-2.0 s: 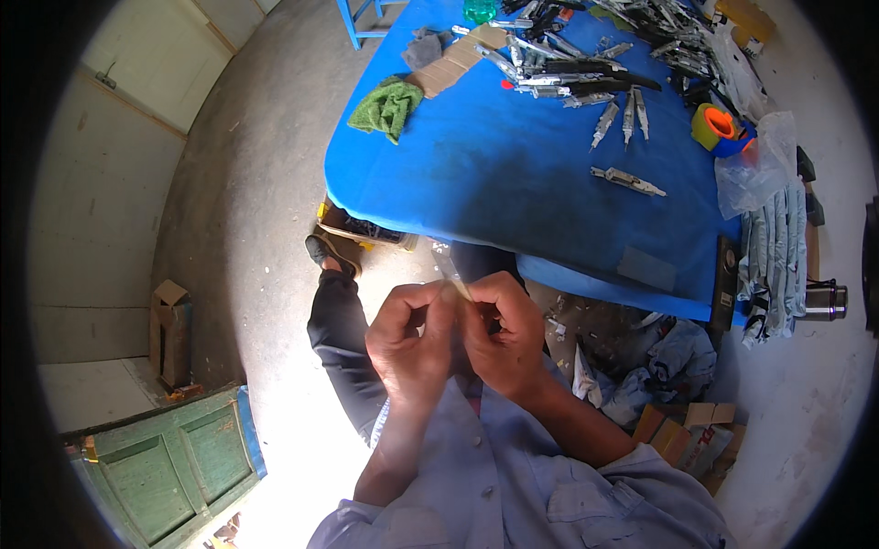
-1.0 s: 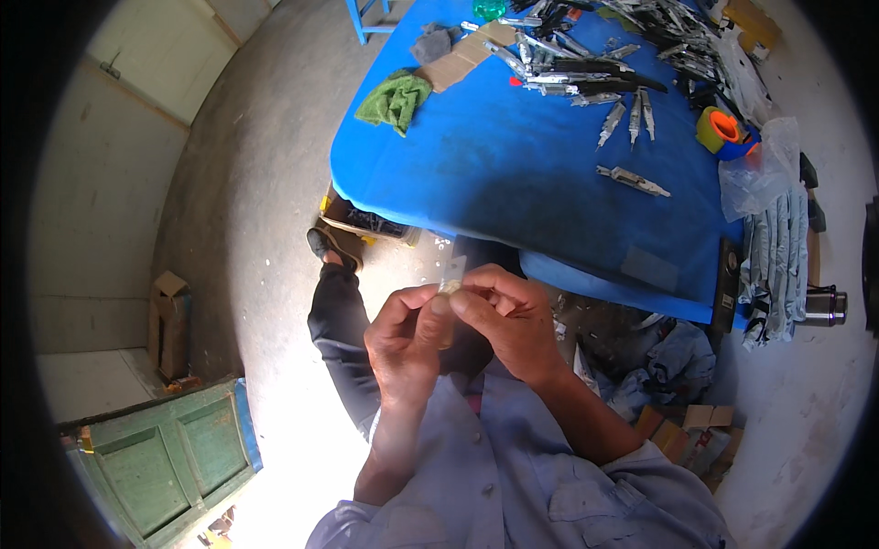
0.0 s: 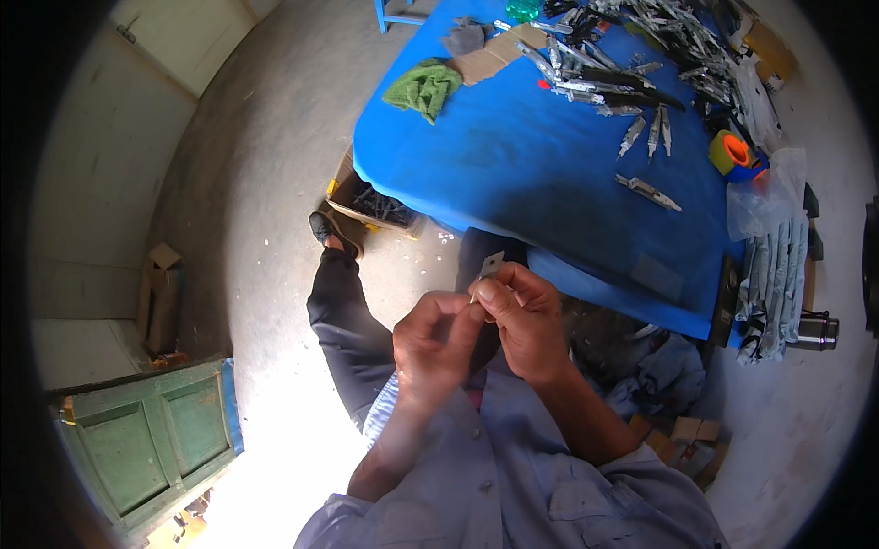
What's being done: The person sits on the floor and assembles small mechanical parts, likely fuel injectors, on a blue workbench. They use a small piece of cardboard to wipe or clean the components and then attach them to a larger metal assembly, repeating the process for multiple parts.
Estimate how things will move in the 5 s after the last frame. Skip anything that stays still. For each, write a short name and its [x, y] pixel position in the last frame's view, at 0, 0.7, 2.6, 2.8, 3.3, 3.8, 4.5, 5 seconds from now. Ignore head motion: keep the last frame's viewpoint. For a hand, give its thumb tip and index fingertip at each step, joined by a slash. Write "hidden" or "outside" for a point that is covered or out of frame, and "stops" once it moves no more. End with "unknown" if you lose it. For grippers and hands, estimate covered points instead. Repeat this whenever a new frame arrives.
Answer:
flat scraper blade with tape-wrapped handle: [485, 276] [469, 289] [437, 285] [437, 293] [419, 314] [428, 364] [446, 312] [459, 306]
strip of clear tape: hidden hidden [434, 287] [431, 287] [400, 301] [397, 339] [406, 332] [370, 301]
left hand: [475, 311]/[468, 313] [461, 321]/[447, 309] [398, 302]/[410, 306] [392, 298]/[408, 307] [389, 289]/[404, 291] [398, 319]/[408, 312] [382, 354]/[381, 340] [337, 303]/[345, 297]
right hand: [481, 287]/[475, 294] [464, 312]/[455, 291] [438, 312]/[426, 296] [445, 305]/[431, 296] [443, 315]/[413, 319] [450, 369]/[436, 384] [467, 310]/[454, 329] [476, 308]/[460, 324]

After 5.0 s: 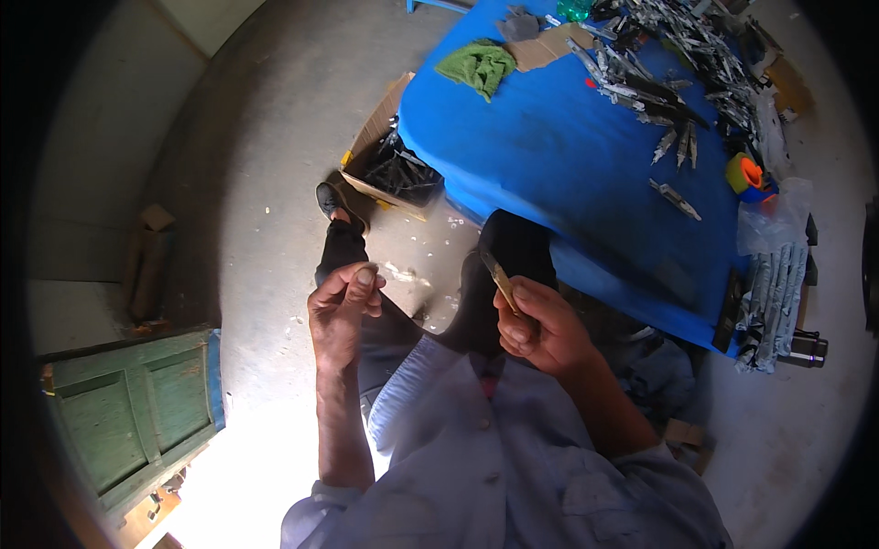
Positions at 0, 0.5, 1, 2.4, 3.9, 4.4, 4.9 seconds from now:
flat scraper blade with tape-wrapped handle: [503, 285] [527, 286] [460, 286] [368, 310] [474, 245] [497, 208] [517, 182]
silver metal cylindrical assembly: [676, 199] [676, 199] hidden hidden [688, 190] [541, 154] [542, 159]
strip of clear tape: [401, 274] [307, 268] hidden hidden hidden hidden hidden
left hand: [366, 273]/[373, 267] [278, 300]/[279, 291] [276, 456]/[284, 460] [369, 334]/[374, 333] [468, 253]/[467, 265] [492, 215]/[492, 227] [515, 185]/[506, 190]
right hand: [520, 289]/[501, 304] [535, 290]/[513, 290] [471, 286]/[459, 273] [357, 306]/[357, 302] [675, 217]/[682, 202] [546, 182]/[555, 167] [550, 189]/[557, 176]

